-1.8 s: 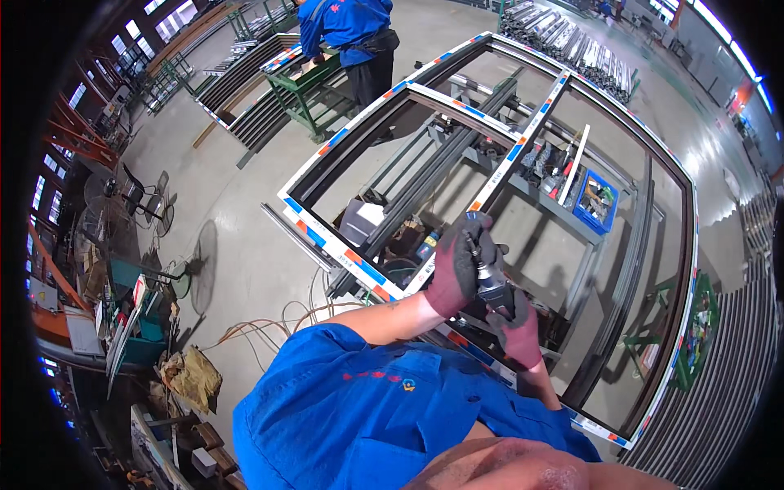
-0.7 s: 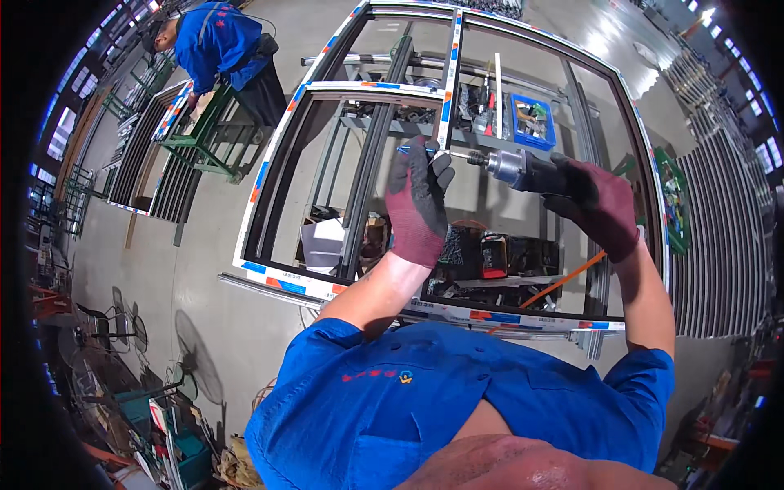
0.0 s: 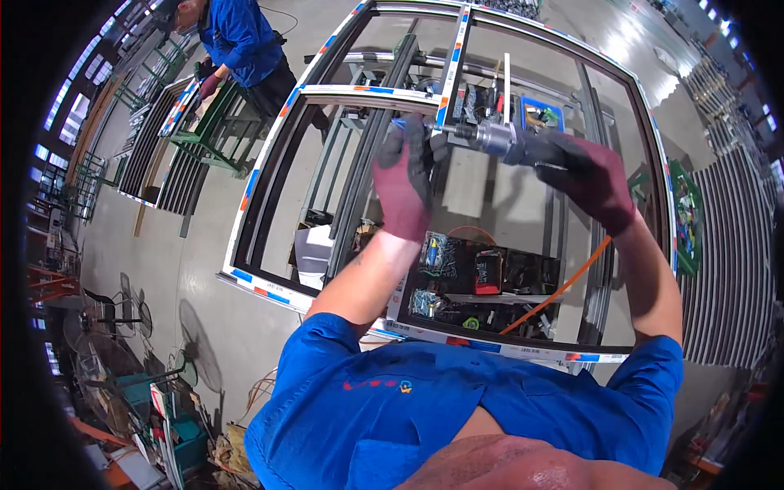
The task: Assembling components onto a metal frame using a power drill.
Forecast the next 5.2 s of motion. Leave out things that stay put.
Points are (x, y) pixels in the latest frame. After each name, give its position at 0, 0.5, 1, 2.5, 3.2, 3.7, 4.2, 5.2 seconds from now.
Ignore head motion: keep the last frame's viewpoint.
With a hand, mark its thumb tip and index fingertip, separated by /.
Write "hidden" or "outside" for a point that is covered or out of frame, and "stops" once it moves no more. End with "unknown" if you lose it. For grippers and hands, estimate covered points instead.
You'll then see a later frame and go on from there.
pneumatic drill with orange hose: (519, 146) (573, 45) (513, 101) (491, 111) (483, 113) (477, 111) (483, 120) (479, 114)
long screw: (437, 127) (454, 98) (462, 85) (459, 101) (446, 101) hidden hidden hidden
left hand: (408, 120)/(422, 119) (415, 100)/(418, 99) (409, 89)/(411, 97) (411, 89)/(405, 101) (405, 90)/(404, 98) (412, 89)/(408, 98) (426, 88)/(425, 82) (432, 81)/(438, 84)
right hand: (547, 174)/(547, 134) (567, 40)/(564, 33) (537, 114)/(536, 104) (501, 114)/(503, 108) (496, 118)/(500, 111) (494, 118)/(497, 109) (500, 127)/(508, 123) (496, 121)/(503, 118)

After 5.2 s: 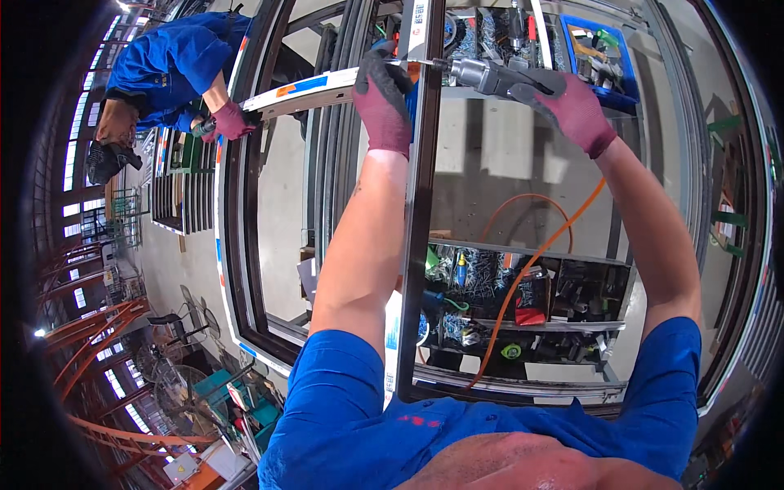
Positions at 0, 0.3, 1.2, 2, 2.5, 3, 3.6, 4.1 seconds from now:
pneumatic drill with orange hose: (495, 78) (495, 79) (534, 79) (527, 89) (510, 76) (506, 79) (511, 80) (592, 277)
long screw: (404, 61) (410, 61) (438, 50) (450, 76) (448, 76) hidden hidden hidden
left hand: (372, 51)/(394, 47) (385, 49)/(404, 50) (372, 60)/(382, 68) (375, 57)/(390, 65) (377, 60)/(387, 68) (374, 61)/(384, 69) (378, 60)/(380, 67) (427, 34)/(410, 36)
right hand: (527, 90)/(542, 78) (527, 92)/(538, 76) (573, 100)/(566, 86) (548, 103)/(556, 96) (539, 87)/(546, 74) (518, 88)/(531, 75) (554, 105)/(551, 76) (598, 292)/(609, 279)

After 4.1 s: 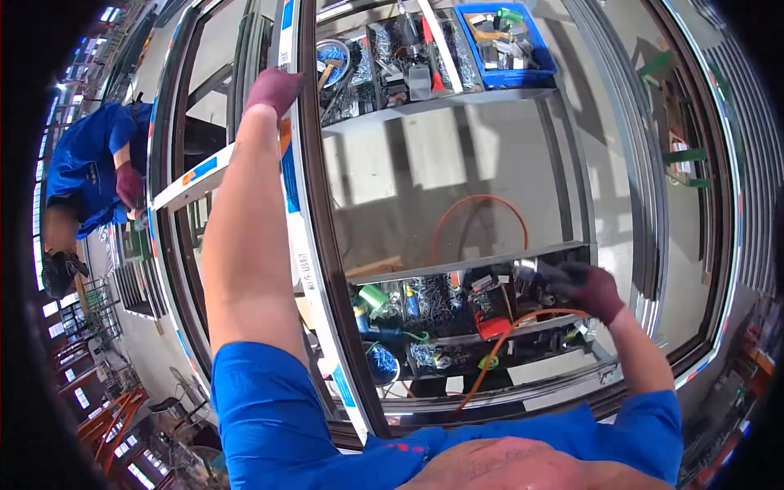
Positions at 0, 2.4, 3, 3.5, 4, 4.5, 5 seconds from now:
pneumatic drill with orange hose: (545, 274) (566, 305) (567, 310) (559, 319) stops
aluminium window frame with printed tape: (368, 165) (368, 165) (368, 165) (345, 239) (342, 284) (431, 252) (475, 207)
long dark strip: hidden (406, 172) (385, 203) (384, 205) stops
left hand: (308, 75)/(295, 81) (433, 243)/(422, 246) (422, 262)/(419, 261) (426, 453)/(425, 430) (414, 454)/(418, 440) (426, 439)/(410, 423) (432, 429)/(405, 414)
right hand: (555, 290)/(565, 270) (576, 312)/(583, 304) (569, 336)/(572, 320) (528, 426)/(533, 416) (529, 422)/(537, 411) (521, 451)/(528, 439) (551, 477)/(550, 470)

